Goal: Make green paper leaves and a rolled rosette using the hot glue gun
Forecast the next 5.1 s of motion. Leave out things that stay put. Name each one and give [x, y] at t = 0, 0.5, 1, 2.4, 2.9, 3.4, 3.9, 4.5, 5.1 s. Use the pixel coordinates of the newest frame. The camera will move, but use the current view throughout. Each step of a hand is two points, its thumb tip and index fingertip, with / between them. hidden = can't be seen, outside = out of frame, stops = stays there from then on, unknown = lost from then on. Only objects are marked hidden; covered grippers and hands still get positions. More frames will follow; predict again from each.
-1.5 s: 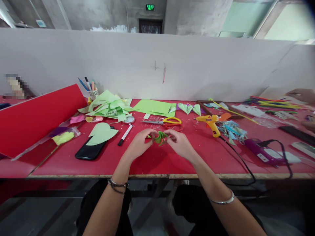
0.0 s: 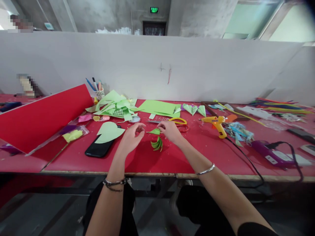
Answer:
curled green paper leaf cluster: [156, 132] [156, 132] [162, 131] [167, 134] [167, 138] [169, 139] [167, 139] [170, 140] [166, 138]
left hand: [144, 131]/[146, 127] [152, 124]/[160, 129] [163, 133]/[163, 128] [166, 136]/[168, 130] [166, 139]/[163, 143] [170, 138]/[162, 144] [166, 136]/[166, 137] [166, 136]/[165, 137] [163, 135]/[163, 135]
right hand: [161, 127]/[157, 129] [163, 139]/[156, 138] [166, 136]/[166, 129] [168, 138]/[164, 133] [170, 139]/[166, 136] [174, 137]/[169, 137] [176, 136]/[170, 136] [173, 140]/[167, 135] [184, 131]/[181, 130]

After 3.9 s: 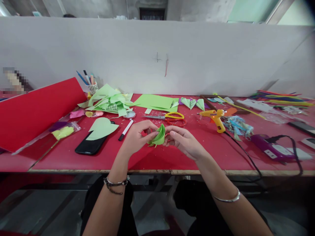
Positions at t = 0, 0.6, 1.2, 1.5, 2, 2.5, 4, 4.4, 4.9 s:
curled green paper leaf cluster: [159, 136] [162, 136] [158, 134] [165, 136] [167, 139] [164, 143] stops
left hand: [159, 132]/[159, 133] [159, 131]/[158, 132] [155, 131]/[156, 131] [160, 135]/[162, 135] [155, 130]/[154, 127] [157, 138]/[160, 134] [156, 136]/[162, 134] [155, 133]/[160, 131] [154, 131]/[160, 131]
right hand: [169, 132]/[163, 132] [167, 137]/[160, 131] [179, 126]/[175, 126] [170, 135]/[166, 128] [172, 134]/[169, 135] [168, 136]/[165, 137] [166, 137]/[163, 137] [166, 137]/[164, 135] [179, 131]/[177, 129]

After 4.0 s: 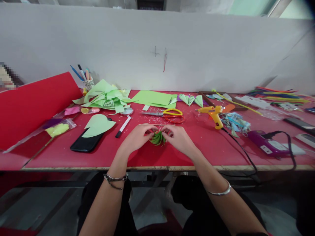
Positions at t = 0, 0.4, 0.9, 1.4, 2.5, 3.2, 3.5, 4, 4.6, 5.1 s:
curled green paper leaf cluster: [156, 138] [155, 137] [155, 137] [157, 138] [156, 137] [153, 130] [151, 131] [147, 134] stops
yellow hot glue gun: [213, 115] [213, 115] [213, 115] [213, 115] [213, 112] [212, 112] [210, 109] stops
green rolled paper rosette: hidden hidden hidden hidden hidden hidden hidden hidden [190, 86] [178, 79]
left hand: [154, 133]/[160, 130] [152, 129]/[158, 128] [151, 127]/[157, 128] [160, 131]/[162, 131] [154, 134]/[156, 135] [149, 128]/[151, 128] [146, 129]/[148, 129] [141, 129]/[143, 131] [141, 131]/[144, 132] [140, 132]/[143, 133]
right hand: [163, 133]/[161, 133] [164, 134]/[161, 132] [177, 127]/[175, 126] [187, 127]/[186, 127] [217, 120]/[220, 117] [217, 122]/[222, 117] [227, 99]/[228, 96] unknown

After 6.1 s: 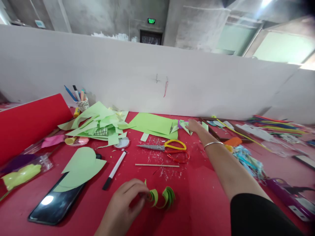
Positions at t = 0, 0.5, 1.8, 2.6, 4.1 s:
curled green paper leaf cluster: [153, 196] [153, 198] [149, 189] [153, 188] [154, 180]
yellow hot glue gun: [228, 149] [228, 149] [228, 149] [219, 146] [194, 182]
left hand: [144, 195]/[149, 197] [144, 196]/[150, 198] [139, 189]/[143, 188] [144, 192]/[148, 187] [147, 190]/[149, 187]
right hand: [187, 127]/[188, 123] [182, 123]/[181, 119] unknown

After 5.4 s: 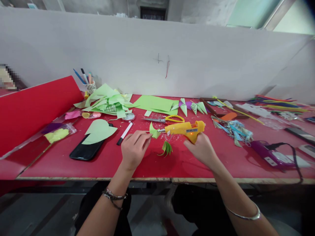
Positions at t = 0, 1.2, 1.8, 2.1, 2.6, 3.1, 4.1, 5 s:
curled green paper leaf cluster: [154, 132] [154, 132] [157, 142] [159, 147] [159, 150] stops
yellow hot glue gun: [188, 130] [216, 129] stops
left hand: [150, 138]/[151, 137] [148, 137]/[150, 136] [150, 141]/[153, 139] [154, 145]/[155, 144] [157, 147]/[158, 147] stops
right hand: [186, 140]/[185, 141] [215, 131]/[229, 126] [170, 150]/[169, 143] [173, 147]/[171, 147] [173, 149]/[173, 151] [171, 150]/[172, 151] [169, 151]/[171, 155] [168, 153]/[171, 157]

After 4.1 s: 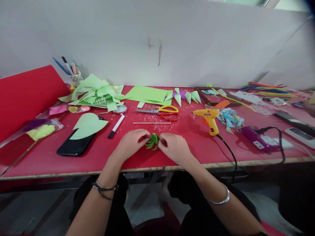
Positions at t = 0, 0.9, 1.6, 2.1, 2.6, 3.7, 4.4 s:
curled green paper leaf cluster: [150, 142] [151, 141] [152, 140] [152, 140] [153, 133] [154, 136] [154, 138]
curled green paper leaf cluster: [155, 140] [155, 140] [157, 138] [156, 138] [157, 131] [157, 134] [157, 136]
left hand: [149, 139]/[150, 139] [149, 138]/[150, 138] [150, 139]/[149, 139] [150, 139]/[149, 139] [149, 136]/[149, 135] [146, 135]/[149, 133] [149, 137]/[149, 136]
right hand: [161, 142]/[163, 145] [160, 143]/[163, 147] [161, 139]/[160, 134] [161, 138]/[159, 138] [161, 136]/[159, 132] [162, 137]/[159, 137] [161, 138]/[159, 142]

